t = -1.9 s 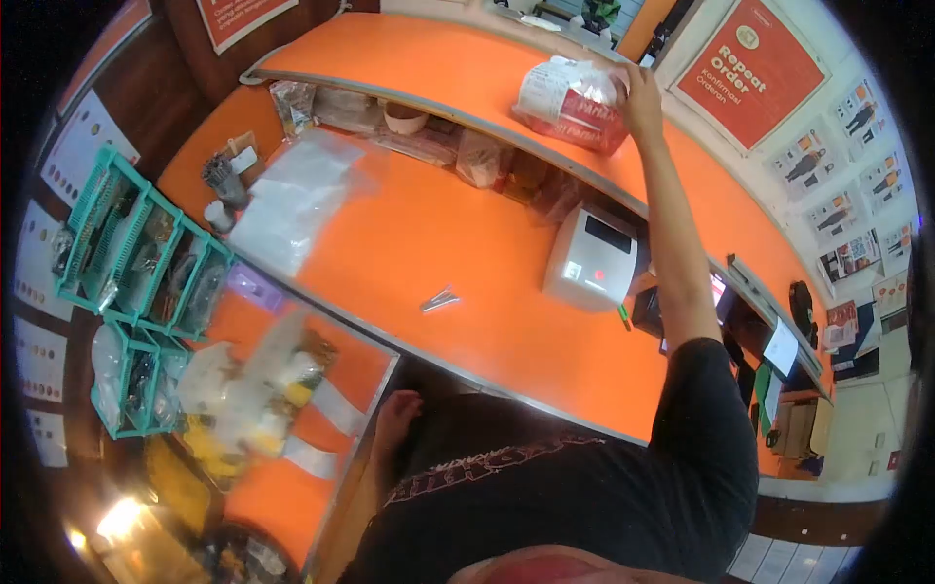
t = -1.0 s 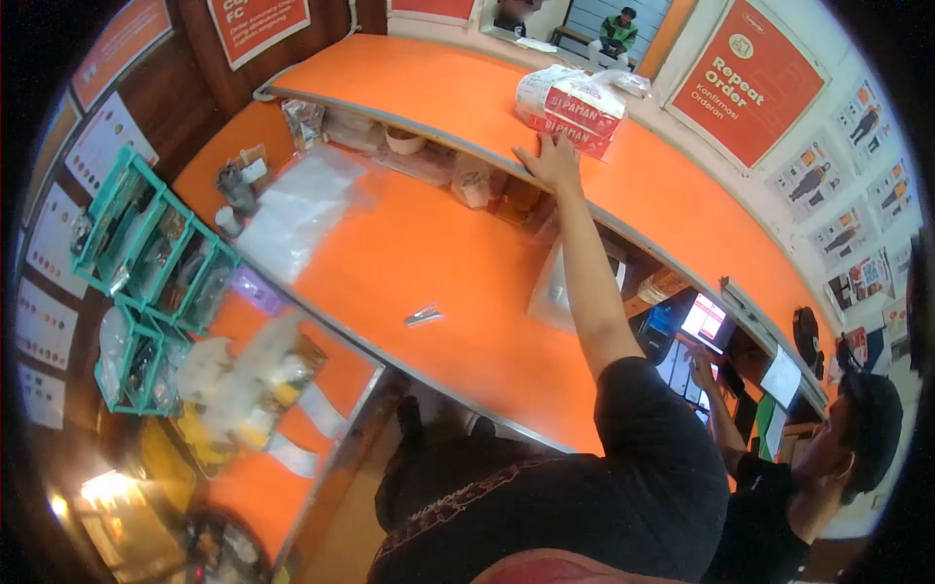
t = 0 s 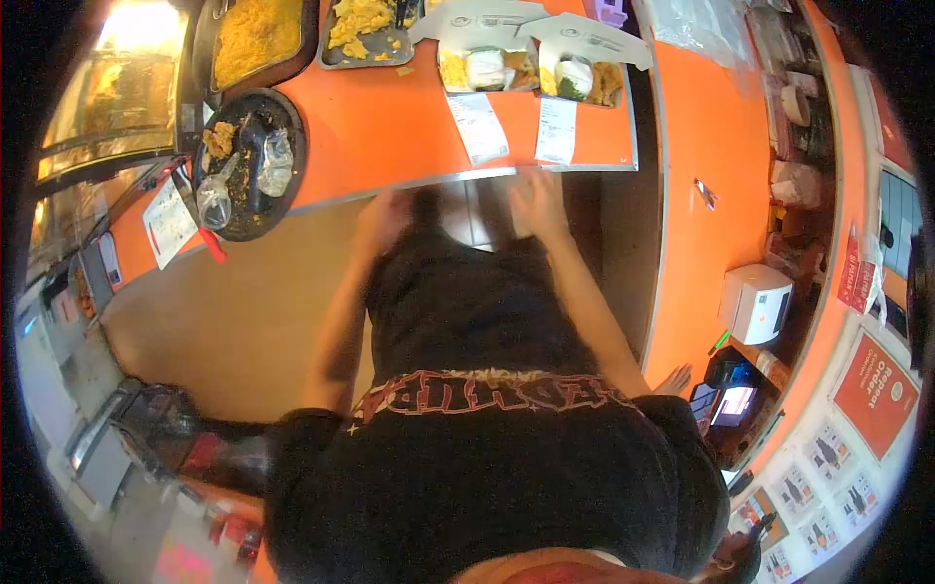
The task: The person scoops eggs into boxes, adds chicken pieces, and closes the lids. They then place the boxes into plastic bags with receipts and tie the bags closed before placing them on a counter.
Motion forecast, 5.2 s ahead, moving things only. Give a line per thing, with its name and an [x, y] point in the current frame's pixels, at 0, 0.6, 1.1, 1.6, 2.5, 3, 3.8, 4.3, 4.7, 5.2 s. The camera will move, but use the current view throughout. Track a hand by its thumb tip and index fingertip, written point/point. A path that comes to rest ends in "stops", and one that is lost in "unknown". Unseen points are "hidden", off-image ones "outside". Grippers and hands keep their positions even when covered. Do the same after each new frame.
orange Mang Katsu food box: [581, 73] [581, 73] [578, 74] [588, 87] [573, 103] [578, 97] [569, 96] [573, 98] [576, 85] [581, 91]
left hand: [400, 206]/[401, 195] [496, 136]/[501, 120] [570, 24]/[572, 5] [589, 55]/[577, 52] [551, 104]/[538, 94] [581, 125]/[549, 85] [562, 98]/[544, 95] [572, 115]/[541, 92] [573, 102]/[567, 85] [552, 94]/[542, 90]
right hand: [517, 187]/[522, 172] [577, 130]/[584, 116] [648, 64]/[646, 57] [644, 73]/[641, 69] [622, 72]/[606, 78] [608, 74]/[609, 92] [598, 78]/[600, 90] [613, 86]/[598, 75] [621, 97]/[613, 57] [637, 60]/[631, 53]

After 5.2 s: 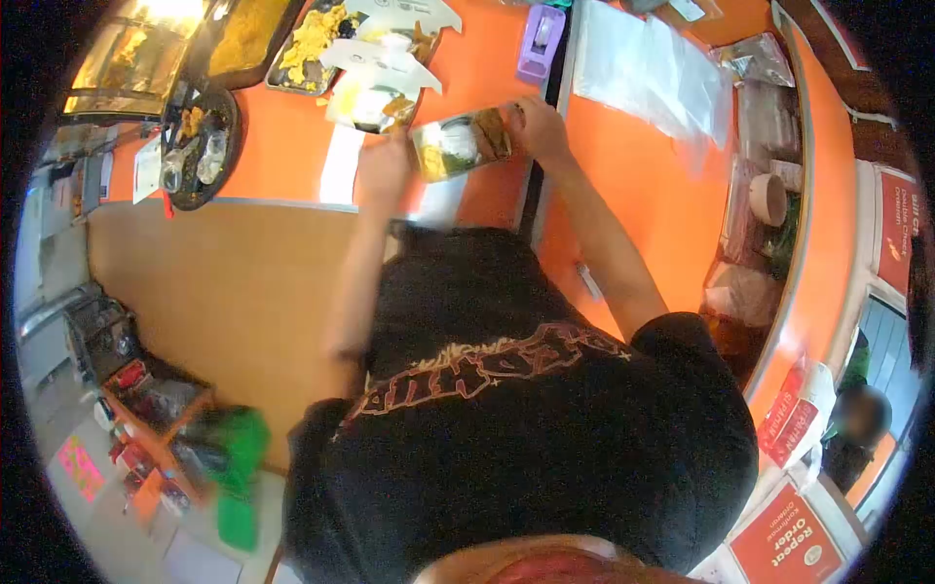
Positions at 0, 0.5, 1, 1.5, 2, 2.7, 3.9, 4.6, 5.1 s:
orange Mang Katsu food box: [462, 143] [460, 144] [463, 142] [462, 142] [459, 148] [451, 144] [644, 214] [635, 237] [635, 237]
small metal stapler: [589, 279] [589, 279] [589, 279] [589, 279] [589, 279] [589, 279] hidden [554, 202] [482, 119]
white paper receipt: [441, 199] [441, 199] [441, 199] [441, 199] [441, 199] [441, 199] [481, 137] stops
left hand: [404, 142]/[400, 138] [429, 171]/[415, 131] [411, 143]/[428, 144] [426, 147]/[426, 140] [426, 158]/[414, 137] [431, 169]/[435, 139] [469, 153]/[476, 130] [522, 208]/[532, 175] [477, 129]/[478, 103]
right hand: [512, 110]/[512, 104] [501, 132]/[493, 119] [488, 119]/[487, 127] [486, 134]/[484, 138] [484, 139]/[491, 125] [477, 164]/[451, 133] [594, 262]/[628, 232] [559, 205]/[565, 190] [708, 95]/[717, 103]

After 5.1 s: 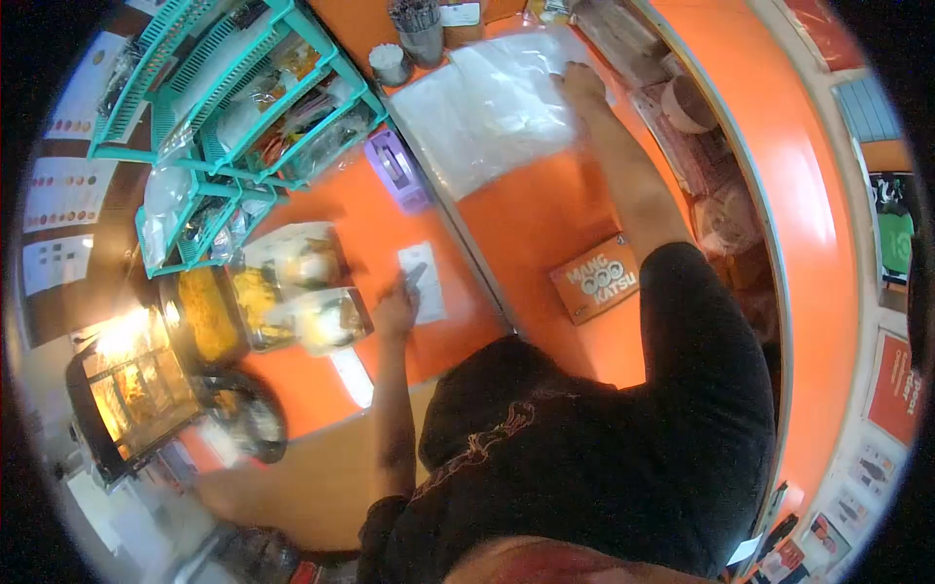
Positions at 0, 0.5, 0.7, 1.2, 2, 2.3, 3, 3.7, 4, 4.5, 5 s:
clear plastic bag: [533, 80] [581, 70] [620, 76] [597, 298] [594, 448] [551, 437] [506, 425] [545, 443] [571, 436] [553, 436] [596, 369]
left hand: [415, 292]/[399, 270] [423, 314]/[405, 293] [417, 301]/[406, 280] [449, 238]/[464, 236] [586, 444]/[581, 431] [537, 436]/[532, 432] [485, 435]/[489, 433] [479, 408]/[489, 423] [521, 444]/[519, 450] [556, 411]/[585, 399] [489, 347]/[517, 321]
right hand: [554, 71]/[569, 67] [612, 36]/[609, 42] [675, 84]/[664, 83] [637, 283]/[626, 266] [587, 440]/[594, 425] [523, 449]/[527, 447] [556, 445]/[564, 452] [621, 447]/[628, 451] [628, 435]/[635, 458] [620, 417]/[626, 408] [615, 426]/[615, 411]

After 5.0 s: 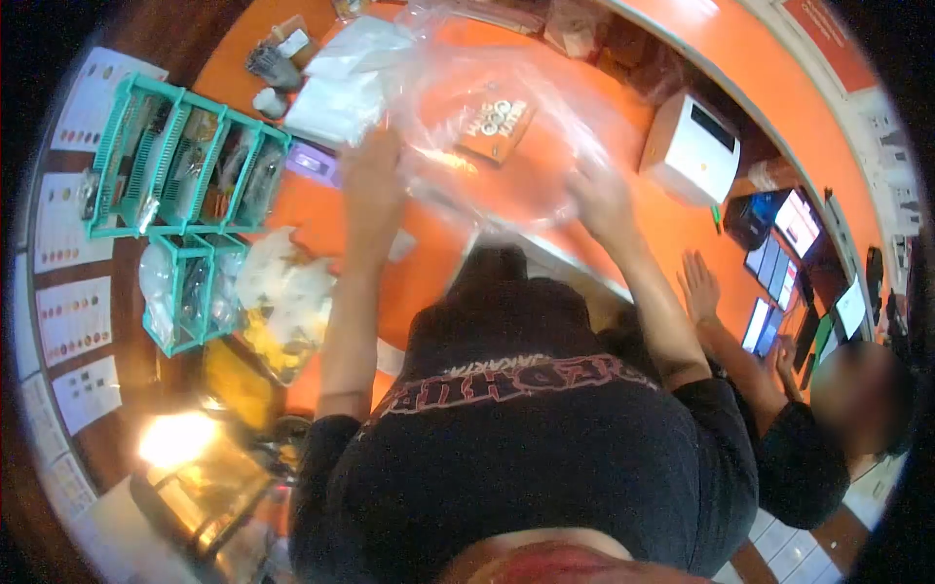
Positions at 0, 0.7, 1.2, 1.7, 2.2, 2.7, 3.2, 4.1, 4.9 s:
orange Mang Katsu food box: [495, 126] [495, 126] [495, 126] [498, 116] [502, 130] [500, 117] [562, 141] [547, 213] [550, 207]
clear plastic bag: [489, 134] [573, 214] [569, 209] [576, 191] [569, 199] stops
left hand: [389, 169]/[387, 130] [498, 190]/[504, 183] [550, 186]/[554, 165] [537, 145]/[528, 100] [531, 142]/[514, 100] [512, 140]/[516, 99] [586, 167]/[567, 126] [550, 237]/[561, 202] [228, 221]/[230, 216]
right hand: [576, 191]/[562, 177] [656, 209]/[655, 205] [566, 222]/[566, 215] [586, 217]/[589, 181] [608, 225]/[623, 226] [607, 223]/[622, 222] [608, 225]/[609, 226] [643, 190]/[633, 195] [663, 169]/[667, 175]

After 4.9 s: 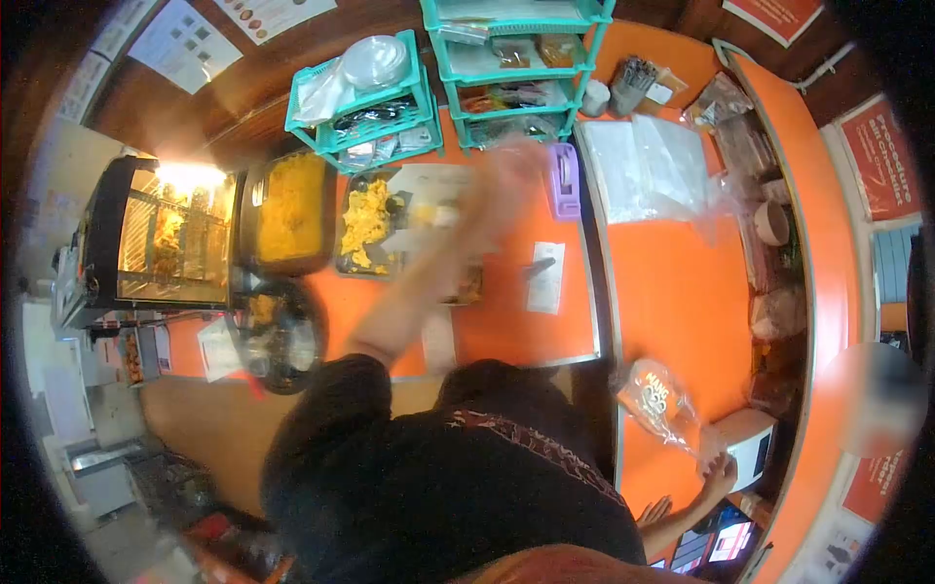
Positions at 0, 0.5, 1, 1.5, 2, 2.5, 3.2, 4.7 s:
orange Mang Katsu food box: [650, 394] [650, 394] [650, 394] [650, 394] [648, 407] [672, 400] [646, 361] [669, 343]
clear plastic bag: [660, 406] [660, 408] [662, 406] [687, 432] [702, 431] [727, 433] [688, 389] [702, 351]
small clear plastic packet: [314, 95] [316, 40] [725, 321] [690, 428] hidden hidden hidden hidden
left hand: [538, 166]/[541, 163] [280, 40]/[286, 34] [696, 308]/[704, 316] [668, 451]/[665, 448] [687, 365]/[698, 368] [728, 398]/[737, 399] [707, 404]/[718, 394] [671, 190]/[673, 188]
right hand: [724, 454]/[719, 457] [726, 452]/[723, 447] [720, 436]/[718, 431] [727, 462]/[723, 457] [733, 463]/[727, 460] [731, 458]/[736, 445] [665, 396]/[713, 392] [696, 357]/[698, 341]

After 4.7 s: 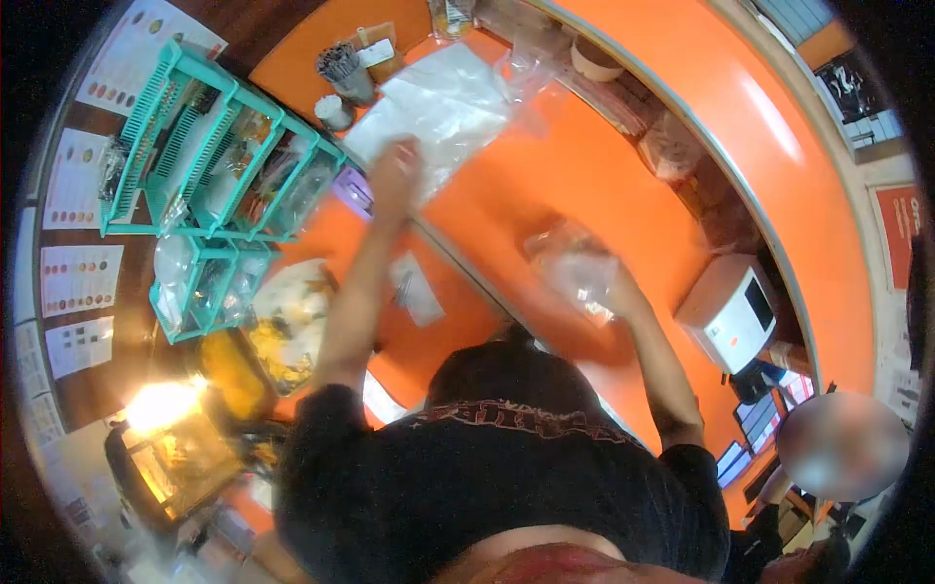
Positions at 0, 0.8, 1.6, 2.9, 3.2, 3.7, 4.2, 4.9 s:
orange Mang Katsu food box: [570, 263] [567, 302] [579, 309] [576, 311] [576, 314] [575, 320] [605, 332] [605, 332]
clear plastic bag: [577, 272] [579, 303] [594, 308] [597, 326] [596, 326] [590, 328] [621, 334] [604, 327]
left hand: [411, 151]/[416, 145] [327, 92]/[319, 94] [594, 325]/[593, 318] [594, 308]/[591, 303] [591, 303]/[588, 300] [579, 288]/[579, 282] [411, 285]/[387, 278] [406, 286]/[402, 282]
right hand: [571, 285]/[567, 264] [580, 325]/[583, 300] [596, 292]/[606, 292] [608, 299]/[605, 298] [604, 305]/[608, 297] [603, 313]/[600, 314] [688, 312]/[692, 290] [609, 299]/[614, 294]

